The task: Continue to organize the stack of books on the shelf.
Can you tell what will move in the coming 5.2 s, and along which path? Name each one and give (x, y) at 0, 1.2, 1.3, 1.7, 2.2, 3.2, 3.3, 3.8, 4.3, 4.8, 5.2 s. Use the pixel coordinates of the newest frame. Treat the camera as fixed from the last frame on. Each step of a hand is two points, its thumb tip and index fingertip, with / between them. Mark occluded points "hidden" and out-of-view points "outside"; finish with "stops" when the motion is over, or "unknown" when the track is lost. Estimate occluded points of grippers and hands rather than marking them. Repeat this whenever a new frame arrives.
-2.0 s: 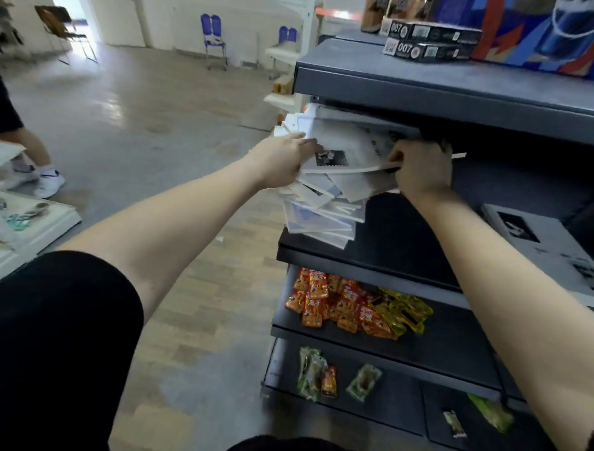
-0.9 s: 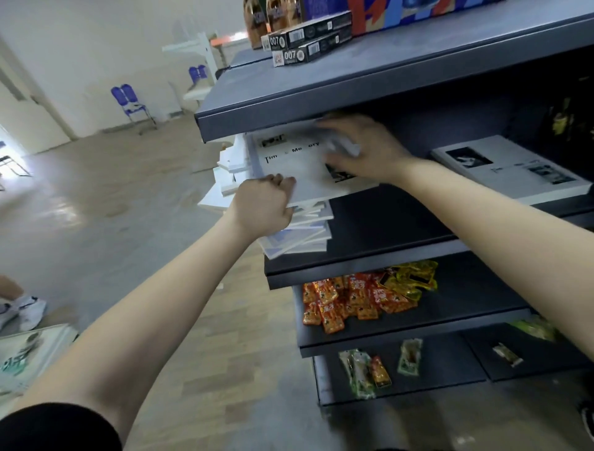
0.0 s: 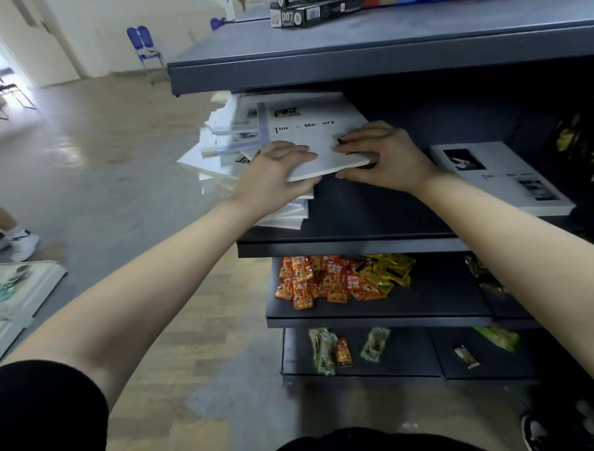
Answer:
white Time & Memory notebook with blue spine: (311, 132) (499, 186) (496, 182) (489, 171) stops
left hand: (316, 177)/(312, 156) (522, 229)/(505, 211) (523, 218)/(503, 205) (514, 203)/(494, 193) (509, 211)/(489, 196) (434, 199)/(432, 190) (420, 189)/(418, 178) (270, 167)/(271, 156) (226, 141)/(227, 135) (267, 131)/(265, 119) (266, 127)/(256, 120)
right hand: (338, 177)/(337, 150) (532, 232)/(520, 206) (528, 226)/(516, 200) (524, 206)/(510, 194) (528, 210)/(527, 192) (477, 200)/(475, 168) (458, 196)/(458, 163) (314, 158)/(307, 131) (274, 139)/(275, 114) (287, 134)/(298, 117) (290, 135)/(295, 116)

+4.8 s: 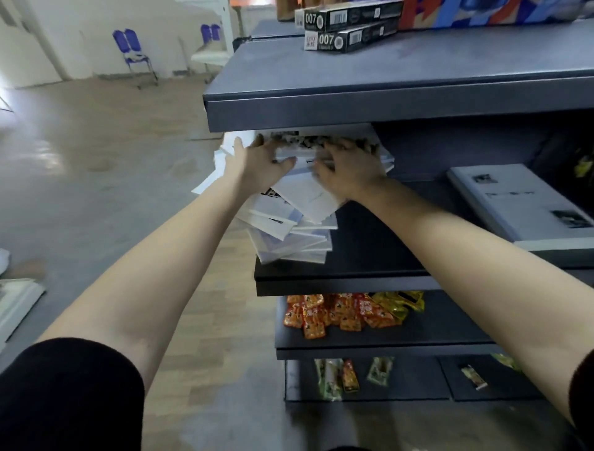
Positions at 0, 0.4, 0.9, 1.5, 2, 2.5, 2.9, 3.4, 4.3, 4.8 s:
white notebook with photo collage cover: (316, 142) (316, 142) (318, 143) (323, 145) (321, 145) (323, 153) (328, 201) (338, 221) (320, 192) (343, 179)
left hand: (292, 159)/(288, 144) (292, 155)/(277, 144) (289, 167)/(280, 169) (265, 177)/(273, 170) (277, 180)/(275, 170) (270, 173)/(280, 168) (373, 185)/(393, 187) (373, 179)/(384, 166) (320, 166)/(309, 145) (315, 165)/(298, 140)
right hand: (316, 163)/(324, 143) (320, 165)/(323, 143) (316, 183)/(315, 161) (308, 185)/(290, 171) (312, 194)/(301, 176) (299, 204)/(282, 196) (379, 249)/(371, 249) (412, 247)/(381, 219) (335, 219)/(326, 184) (385, 213)/(351, 191)

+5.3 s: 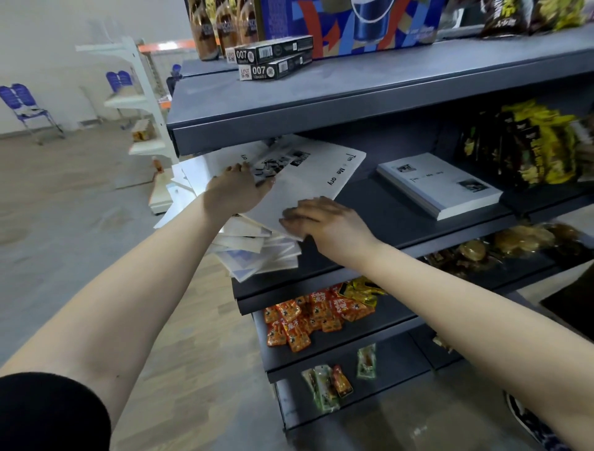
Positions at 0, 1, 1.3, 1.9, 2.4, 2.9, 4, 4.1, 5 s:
white notebook with photo collage cover: (302, 179) (302, 168) (309, 164) (368, 144) (443, 181) (431, 177) stops
left hand: (273, 179)/(248, 161) (305, 216)/(293, 174) (327, 202)/(314, 173) (386, 178)/(378, 160) (468, 215)/(454, 200) (465, 204)/(452, 189) (463, 206)/(435, 186) (465, 204)/(437, 184) (309, 192)/(288, 164)
right hand: (319, 224)/(292, 218) (330, 212)/(311, 180) (343, 197)/(325, 175) (396, 179)/(389, 163) (484, 210)/(472, 205) (480, 199)/(466, 192) (485, 195)/(469, 182) (482, 192)/(466, 178) (345, 176)/(326, 156)

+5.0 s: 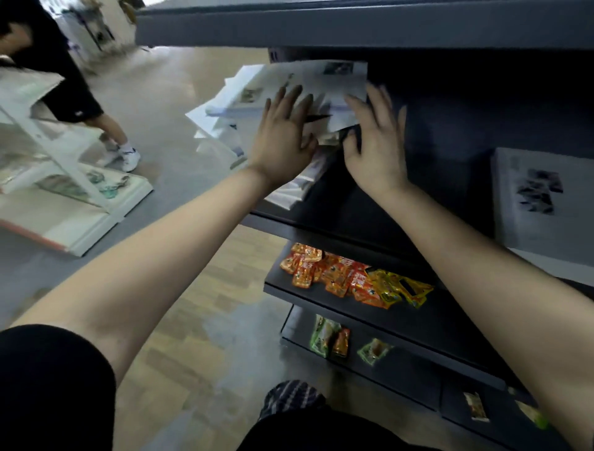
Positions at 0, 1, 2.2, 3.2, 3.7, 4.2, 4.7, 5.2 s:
white Time & Memory notebook with blue spine: (292, 88) (333, 92) (322, 111) (313, 107) (371, 119) (448, 157) (545, 226) (526, 209)
left hand: (303, 135)/(298, 95) (246, 113)/(254, 93) (218, 130)/(232, 132) (206, 141)/(218, 117) (269, 143)/(281, 116) (400, 156)/(409, 141) (533, 277)/(534, 247) (549, 262)/(519, 234)
right hand: (353, 133)/(345, 100) (330, 118)/(323, 92) (298, 142)/(299, 108) (251, 140)/(241, 114) (297, 155)/(300, 135) (441, 172)/(447, 161) outside/(588, 280) (588, 275)/(583, 247)

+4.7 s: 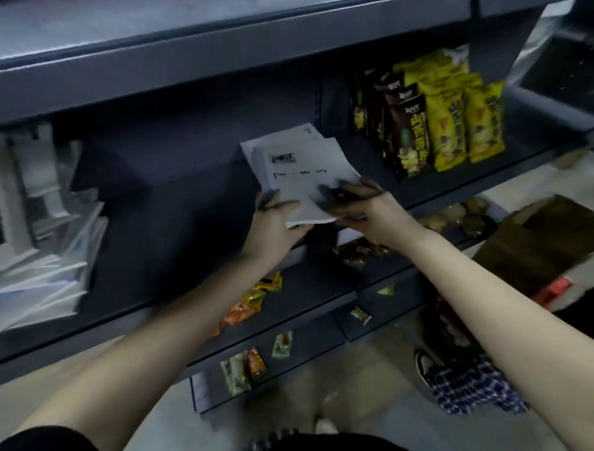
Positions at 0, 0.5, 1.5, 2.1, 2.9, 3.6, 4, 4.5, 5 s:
white Time & Memory notebook with blue spine: (308, 179) (296, 171) (298, 167) (292, 158) stops
white Time & Memory notebook with large black photo: (14, 205) (14, 205) (14, 205) (14, 205) (14, 205) outside outside outside (49, 207)
left hand: (307, 228)/(297, 208) (311, 211)/(289, 200) (307, 206)/(290, 192) (278, 195)/(268, 184) (63, 223)/(20, 195) outside outside outside outside
right hand: (343, 223)/(332, 210) (335, 204)/(323, 188) (328, 198)/(323, 189) (304, 192)/(291, 157) (71, 205)/(50, 168) outside outside outside outside

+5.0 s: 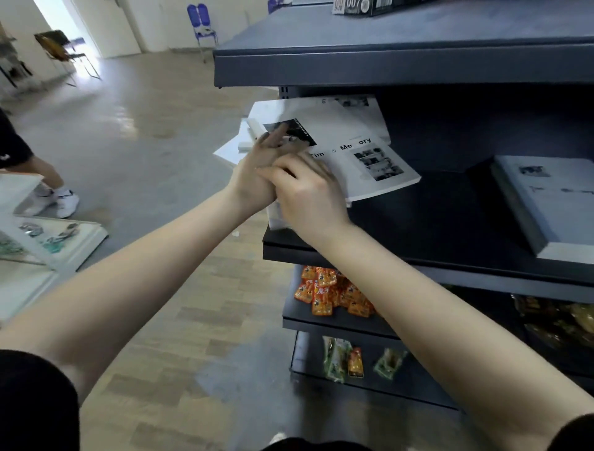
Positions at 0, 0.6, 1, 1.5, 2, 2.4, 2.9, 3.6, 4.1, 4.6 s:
white Time & Memory notebook with large black photo: (339, 156) (325, 155) (348, 150) (350, 151) (485, 171) (561, 217) (552, 199) (553, 198) (560, 200) (560, 200)
left hand: (282, 171)/(284, 148) (255, 168)/(302, 147) (287, 184)/(329, 150) (340, 203)/(348, 162) (495, 229)/(497, 199) (587, 281)/(573, 235) outside/(569, 208) outside/(565, 209) (585, 252)/(570, 215) (502, 197)/(500, 177)
right hand: (288, 185)/(269, 175) (352, 196)/(333, 161) (398, 182)/(388, 157) (377, 203)/(367, 178) (537, 230)/(530, 205) outside outside outside outside (515, 196)/(507, 180)

